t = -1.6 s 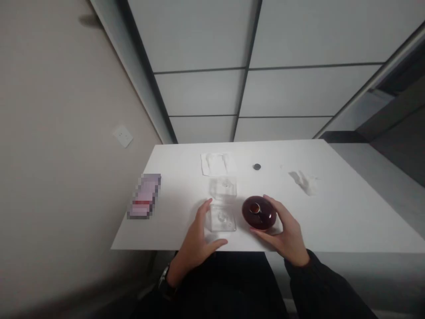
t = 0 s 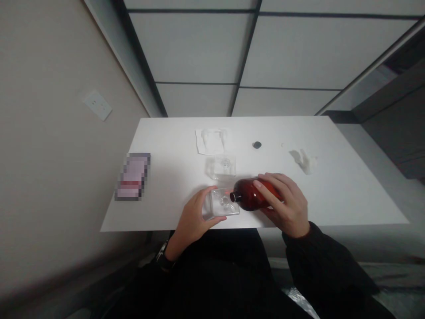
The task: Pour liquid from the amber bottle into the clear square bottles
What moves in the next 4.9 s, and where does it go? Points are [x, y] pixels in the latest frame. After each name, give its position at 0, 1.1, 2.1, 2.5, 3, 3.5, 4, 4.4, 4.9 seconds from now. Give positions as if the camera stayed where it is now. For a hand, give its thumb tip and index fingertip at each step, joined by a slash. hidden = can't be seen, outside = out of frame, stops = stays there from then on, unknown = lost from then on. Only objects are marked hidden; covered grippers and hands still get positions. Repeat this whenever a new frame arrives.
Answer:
left hand: [223, 216]/[216, 188] [225, 217]/[217, 188] [225, 217]/[216, 189] [225, 218]/[217, 189] [225, 218]/[217, 188] [225, 218]/[217, 189] [225, 218]/[217, 187] [221, 226]/[217, 207] [220, 227]/[214, 199]

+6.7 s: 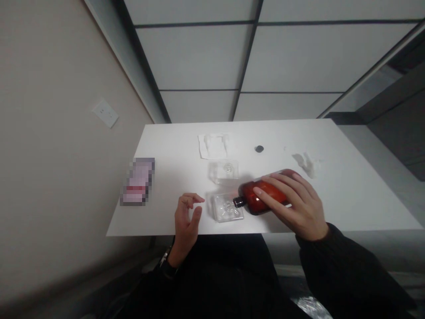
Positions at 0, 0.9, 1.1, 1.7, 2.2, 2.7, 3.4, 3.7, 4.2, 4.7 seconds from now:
amber bottle: [266, 193] [261, 195] [265, 190] [281, 188] stops
clear square bottle: [227, 206] [227, 206] [227, 206] [227, 206] [227, 206] [229, 208] [229, 206] [227, 205] [227, 205] [239, 208]
crumpled white tissue: [307, 163] [307, 163] [307, 163] [307, 160] [283, 223] [199, 217] [219, 216] [201, 217] [199, 219] [212, 216]
left hand: [197, 204]/[193, 210] [197, 202]/[194, 206] [197, 202]/[194, 202] [192, 199]/[193, 196] [249, 274]/[245, 224] [200, 223]/[196, 205] [224, 226]/[230, 217] [207, 218]/[211, 210] [205, 219]/[207, 213] [214, 225]/[221, 211]
right hand: [271, 191]/[255, 187] [260, 197]/[258, 180] [253, 199]/[271, 173] [304, 160]/[308, 155] [294, 239]/[291, 228] [241, 221]/[241, 201] [230, 221]/[228, 196] [226, 219]/[228, 194] [225, 217]/[230, 193] [237, 220]/[249, 198]

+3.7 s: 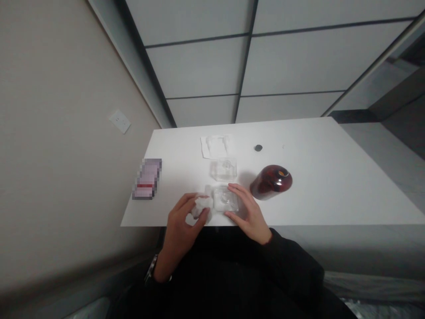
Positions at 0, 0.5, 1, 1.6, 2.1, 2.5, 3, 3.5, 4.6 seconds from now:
clear square bottle: [226, 198] [226, 198] [236, 200] [256, 202] [259, 203] [257, 206] [236, 205] [221, 193] [225, 193]
crumpled white tissue: [201, 207] [200, 210] [214, 209] [211, 190] [225, 193] [208, 190] [204, 201] [227, 164] [302, 161]
left hand: [206, 208]/[210, 201] [205, 209]/[207, 204] [215, 218]/[221, 204] [210, 199]/[216, 193] [224, 208]/[231, 201] [205, 200]/[211, 193] [198, 211]/[208, 202] [240, 168]/[250, 162] [224, 215]/[212, 188]
right hand: [224, 211]/[226, 188] [224, 209]/[228, 187] [234, 211]/[243, 190] [249, 214]/[270, 195] [252, 215]/[274, 197] [252, 219]/[272, 201] [236, 215]/[245, 198] [218, 205]/[226, 180] [263, 195]/[288, 168]

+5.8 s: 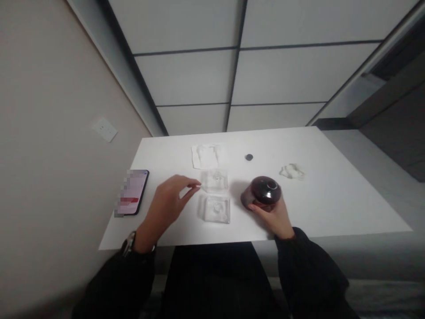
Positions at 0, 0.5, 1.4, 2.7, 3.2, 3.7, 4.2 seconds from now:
amber bottle: [262, 194] [264, 192] [240, 202] [240, 195] stops
left hand: [202, 185]/[202, 185] [235, 174]/[239, 161] [218, 225]/[211, 196] stops
right hand: [247, 203]/[259, 184] [247, 203]/[261, 180] [245, 204]/[245, 183] [254, 198]/[239, 184] stops

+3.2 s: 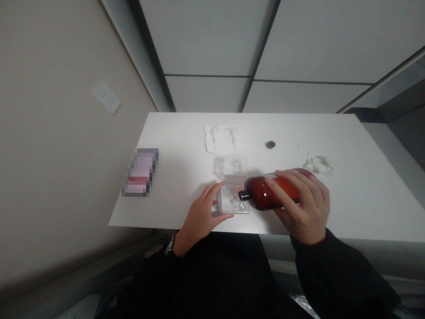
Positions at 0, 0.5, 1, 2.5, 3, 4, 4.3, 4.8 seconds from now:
amber bottle: [275, 190] [278, 189] [279, 189] [283, 188] [282, 186] [279, 187] [268, 192] [298, 193]
clear square bottle: [233, 199] [234, 200] [232, 199] [233, 200] [233, 200] [233, 200] [231, 199] [207, 194]
left hand: [231, 215]/[226, 183] [231, 215]/[225, 183] [230, 215]/[225, 183] [230, 215]/[225, 184] [229, 216]/[225, 184] [231, 216]/[225, 184] [230, 214]/[224, 180] [203, 204]/[200, 177]
right hand: [280, 191]/[267, 176] [280, 190]/[268, 177] [277, 189]/[269, 178] [279, 187]/[270, 180] [278, 186]/[269, 179] [274, 189]/[263, 180] [269, 193]/[272, 175] [278, 195]/[308, 176]

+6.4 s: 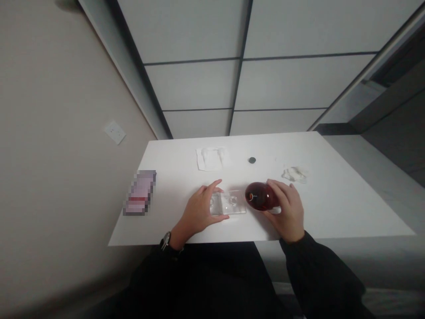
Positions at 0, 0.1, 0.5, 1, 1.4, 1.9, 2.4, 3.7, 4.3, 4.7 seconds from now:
amber bottle: [263, 196] [262, 195] [266, 192] [268, 190] [268, 189] [269, 190] [269, 189] stops
right hand: [260, 199]/[266, 181] [260, 198]/[262, 181] [264, 196]/[256, 182] [269, 194]/[258, 180] [270, 192]/[257, 181] [269, 191]/[256, 182] [268, 190]/[255, 180] stops

